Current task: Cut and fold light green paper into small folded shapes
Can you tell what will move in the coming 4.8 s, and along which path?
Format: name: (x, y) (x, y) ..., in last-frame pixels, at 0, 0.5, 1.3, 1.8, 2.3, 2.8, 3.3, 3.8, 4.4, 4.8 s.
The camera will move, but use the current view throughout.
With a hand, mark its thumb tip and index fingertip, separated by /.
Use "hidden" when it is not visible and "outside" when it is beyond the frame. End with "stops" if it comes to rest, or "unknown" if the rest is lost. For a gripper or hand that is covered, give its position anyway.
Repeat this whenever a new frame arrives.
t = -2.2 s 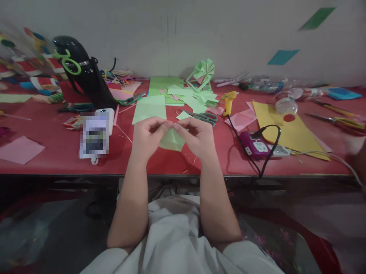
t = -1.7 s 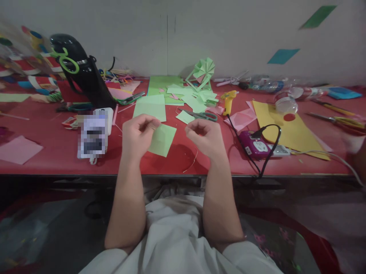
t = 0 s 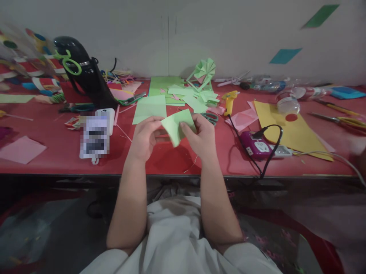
small folded light green paper: (178, 126) (174, 128) (169, 133) (170, 135) (171, 136) (171, 135) (173, 131) (179, 124) (174, 141) (173, 138)
left hand: (162, 120)/(167, 123) (171, 126)/(162, 121) (170, 123)/(169, 120) (170, 125)/(168, 123) (172, 127)/(169, 124) (170, 121)/(167, 126) (172, 119)/(168, 128) (174, 124)/(173, 127) (173, 134)/(174, 140) (171, 132)/(173, 135)
right hand: (181, 123)/(186, 127) (173, 127)/(176, 128) (176, 126)/(175, 131) (177, 124)/(177, 129) (177, 123)/(177, 130) (178, 122)/(178, 130) (182, 117)/(181, 124) (190, 113)/(189, 124) (176, 131)/(177, 136) (178, 131)/(177, 136)

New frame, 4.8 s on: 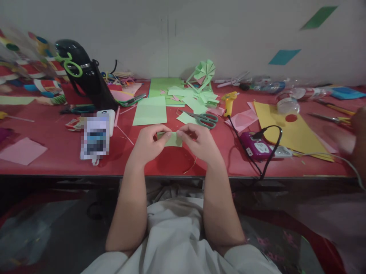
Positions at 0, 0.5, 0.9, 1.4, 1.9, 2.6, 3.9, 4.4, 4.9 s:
small folded light green paper: (173, 139) (173, 143) (179, 130) (174, 142) (163, 133) (164, 124) (169, 128) (175, 134) (175, 141)
left hand: (171, 134)/(173, 136) (170, 134)/(171, 135) (155, 127)/(157, 127) (174, 134)/(175, 137) (158, 125)/(158, 129) (160, 118)/(157, 112) (168, 127)/(169, 116) (172, 133)/(168, 122) (176, 137)/(174, 129)
right hand: (178, 132)/(177, 137) (177, 132)/(175, 136) (190, 124)/(188, 127) (178, 137)/(177, 140) (192, 128)/(190, 130) (172, 134)/(173, 135) (164, 145)/(171, 115) (181, 127)/(186, 123) (185, 122)/(187, 121)

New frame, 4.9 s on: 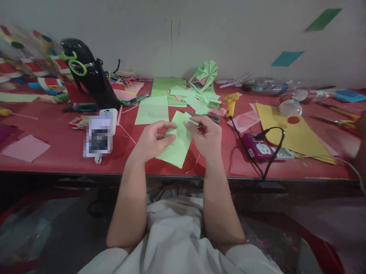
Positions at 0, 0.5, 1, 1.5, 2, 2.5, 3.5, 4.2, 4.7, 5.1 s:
small folded light green paper: (178, 141) (178, 137) (177, 139) (174, 139) (175, 133) (173, 128) (174, 138) (171, 120) (178, 127) (178, 128)
left hand: (178, 137)/(177, 129) (173, 132)/(172, 127) (172, 133)/(169, 130) (175, 127)/(175, 128) (169, 120)/(169, 124) (164, 117)/(164, 123) (171, 134)/(171, 120) (166, 125)/(162, 113) (178, 126)/(177, 128) (175, 125)/(173, 130)
right hand: (188, 122)/(190, 121) (187, 122)/(191, 126) (185, 126)/(184, 124) (181, 130)/(182, 130) (172, 134)/(176, 135) (181, 130)/(182, 128) (182, 132)/(173, 129) (173, 126)/(176, 123) (182, 125)/(177, 123) (180, 124)/(175, 122)

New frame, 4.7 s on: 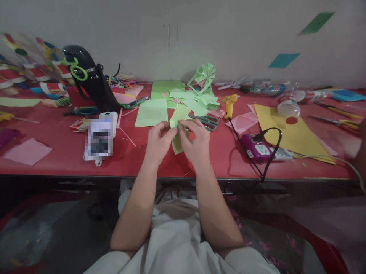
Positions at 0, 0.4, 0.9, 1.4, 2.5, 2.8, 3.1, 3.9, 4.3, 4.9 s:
small folded light green paper: (177, 129) (177, 130) (177, 130) (174, 127) (174, 133) stops
left hand: (177, 128)/(176, 130) (173, 128)/(172, 133) (171, 126)/(171, 131) (169, 123)/(167, 127) (167, 124)/(162, 135) (170, 124)/(166, 130) (170, 127)/(163, 129) (167, 123)/(160, 126) (168, 125)/(161, 126) (170, 127)/(165, 124)
right hand: (181, 127)/(176, 126) (179, 126)/(174, 124) (177, 126)/(172, 126) (173, 128)/(166, 127) (173, 133)/(173, 134) (173, 133)/(173, 135) (174, 134)/(174, 139) (176, 133)/(180, 141) (178, 132)/(179, 140) (175, 133)/(178, 141)

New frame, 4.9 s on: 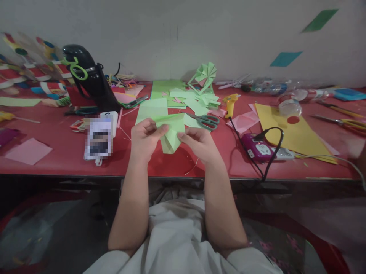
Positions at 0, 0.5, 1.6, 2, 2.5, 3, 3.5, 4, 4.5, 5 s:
small folded light green paper: (172, 132) (172, 134) (176, 138) (179, 129) (178, 130) (174, 137) (178, 137) (183, 138) (181, 138) (179, 138)
left hand: (171, 126)/(165, 123) (171, 129)/(165, 123) (171, 133)/(171, 133) (169, 129)/(167, 111) (178, 133)/(174, 124) (170, 124)/(172, 123) (177, 132)/(177, 122) (181, 135)/(182, 130) (177, 131)/(180, 130) (176, 129)/(177, 127)
right hand: (176, 133)/(179, 141) (175, 136)/(185, 145) (193, 121)/(180, 121) (187, 124)/(188, 115) (184, 126)/(184, 121) (188, 130)/(181, 129) (185, 129)/(181, 128) (186, 126)/(185, 129) (186, 123)/(184, 127) (178, 134)/(179, 135)

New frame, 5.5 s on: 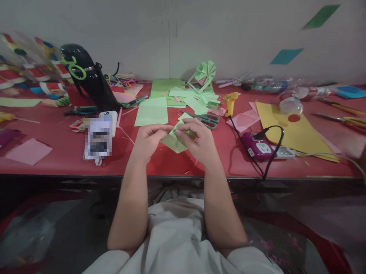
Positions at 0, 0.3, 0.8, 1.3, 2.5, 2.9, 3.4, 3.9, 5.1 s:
small folded light green paper: (176, 139) (176, 139) (177, 139) (180, 133) (182, 137) (183, 137) (180, 129) stops
left hand: (168, 131)/(174, 129) (173, 132)/(175, 129) (178, 131)/(176, 128) (175, 128)/(173, 127) (176, 132)/(179, 127) (183, 131)/(179, 127) (178, 124)/(173, 120) (176, 123)/(171, 119) (176, 129)/(171, 122)
right hand: (177, 132)/(176, 133) (178, 133)/(176, 134) (179, 131)/(179, 133) (188, 120)/(192, 116) (189, 121)/(188, 120) (189, 120)/(188, 120) (182, 125)/(181, 128) (185, 121)/(184, 130) (190, 121)/(190, 131)

